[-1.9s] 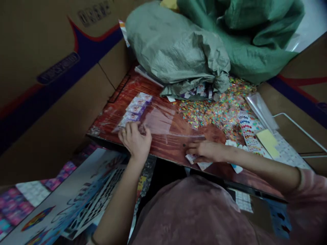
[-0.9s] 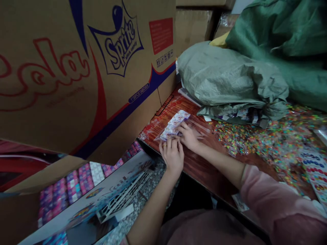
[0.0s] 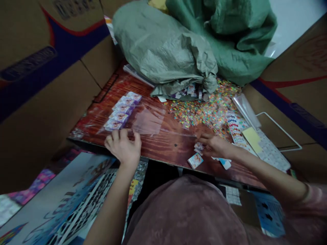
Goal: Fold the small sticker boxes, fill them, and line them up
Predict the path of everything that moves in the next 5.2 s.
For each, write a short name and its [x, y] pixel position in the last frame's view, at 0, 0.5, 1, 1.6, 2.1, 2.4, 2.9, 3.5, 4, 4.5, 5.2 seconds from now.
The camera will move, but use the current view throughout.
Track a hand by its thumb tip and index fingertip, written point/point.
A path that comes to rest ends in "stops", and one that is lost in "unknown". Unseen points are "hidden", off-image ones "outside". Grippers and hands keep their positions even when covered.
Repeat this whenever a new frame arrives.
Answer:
purple sticker box: [199, 146] [158, 129] [128, 127] [122, 131] [122, 130] [120, 129] [119, 129] [116, 127] [108, 126] stops
clear plastic bag: [143, 121] [141, 121] [142, 117] [143, 118] [145, 118] [146, 117] [144, 117] [145, 118] [144, 121] [135, 128] [137, 129]
left hand: [136, 132]/[133, 132] [133, 135]/[133, 135] [132, 134]/[133, 135] [100, 123]/[105, 120] [109, 126]/[112, 124] [112, 127]/[114, 127] [128, 132]/[115, 132] [127, 138]/[130, 138] [126, 140]/[129, 143] [122, 144]/[125, 146] [124, 144]/[122, 146]
right hand: [204, 151]/[195, 144] [156, 129]/[159, 127] [129, 125]/[138, 122] [124, 129]/[131, 125] [123, 126]/[133, 123] [122, 125]/[134, 124] [122, 125]/[132, 124] [120, 127]/[130, 123] [114, 125]/[117, 129] [145, 115]/[136, 106] [147, 120]/[143, 119]

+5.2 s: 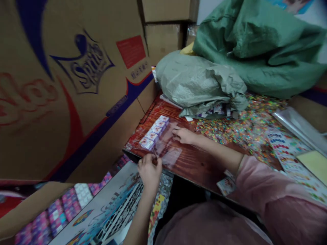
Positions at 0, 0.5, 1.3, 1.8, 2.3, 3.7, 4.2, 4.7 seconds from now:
purple sticker box: [229, 176] [233, 170] [214, 150] [221, 156] [248, 160] [211, 179] [215, 178] [223, 172]
blue sticker box: [226, 186] [226, 186] [211, 166] [201, 159] [199, 158] stops
blue sticker box: hidden hidden hidden hidden hidden [215, 117] [210, 148] [210, 148]
clear plastic bag: [167, 145] [174, 144] [174, 144] [174, 144] [174, 144] hidden hidden hidden
left hand: [157, 158]/[155, 159] [231, 192]/[226, 175] [215, 168]/[207, 157] [206, 160]/[198, 149] [203, 158]/[197, 151] [221, 113]/[218, 111] unknown
right hand: [174, 137]/[171, 136] [245, 176]/[228, 166] [219, 155]/[216, 144] [225, 161]/[224, 151] [253, 166]/[252, 159] [216, 188]/[218, 179] [220, 185]/[222, 178] [231, 179]/[230, 172]

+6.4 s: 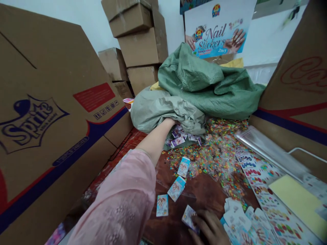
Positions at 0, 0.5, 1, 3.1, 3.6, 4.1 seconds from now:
right hand: [195, 228]/[194, 218] [195, 229]/[193, 221] [197, 236]/[192, 224] unknown

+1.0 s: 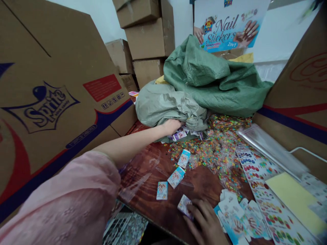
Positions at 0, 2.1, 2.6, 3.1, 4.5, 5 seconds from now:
blue sticker box with open flap: hidden hidden hidden hidden [155, 185] [152, 179]

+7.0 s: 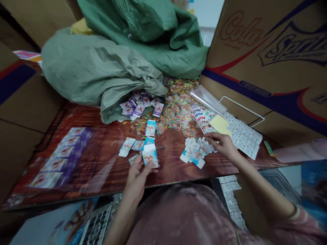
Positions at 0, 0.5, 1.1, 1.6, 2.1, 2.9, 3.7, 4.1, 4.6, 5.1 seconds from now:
blue foldable sticker box: hidden [196, 154] [179, 157] [179, 168] [177, 161] [177, 169] [175, 167] [153, 145] stops
blue foldable sticker box: hidden hidden hidden hidden hidden hidden hidden [191, 148] [196, 142] [185, 159]
left hand: [154, 160]/[150, 151] [163, 158]/[157, 146] [184, 157]/[183, 160] [187, 176]/[185, 176] [181, 161]/[178, 156] [174, 158]/[173, 154] [171, 155]/[170, 147] [153, 142]/[151, 136] [191, 158]/[186, 154] [190, 164]/[189, 165]
right hand: [205, 138]/[202, 138] [198, 156]/[197, 149] [186, 154]/[186, 151] [181, 171]/[181, 173] [179, 157]/[179, 152] [182, 163]/[180, 159] [183, 162]/[177, 157] [189, 148]/[192, 142] [205, 142]/[206, 138] [189, 160]/[183, 152]

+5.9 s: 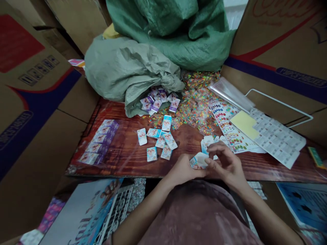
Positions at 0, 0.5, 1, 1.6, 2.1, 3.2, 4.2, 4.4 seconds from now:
blue foldable sticker box: [199, 161] [197, 162] [199, 164] [193, 161] [187, 128] stops
blue foldable sticker box: hidden hidden hidden hidden [208, 146] [209, 147] [204, 159] [205, 159]
left hand: [209, 172]/[205, 170] [197, 153]/[200, 153] [195, 153]/[196, 149] [187, 147]/[187, 142] [198, 151]/[207, 144] [210, 156]/[212, 148] [200, 146]/[201, 148] [201, 148]/[201, 147]
right hand: [204, 161]/[205, 154] [203, 155]/[201, 153] [203, 158]/[199, 153] [202, 161]/[197, 148] [210, 149]/[209, 138] [213, 151]/[209, 153] [210, 155]/[206, 152] [209, 154]/[208, 151]

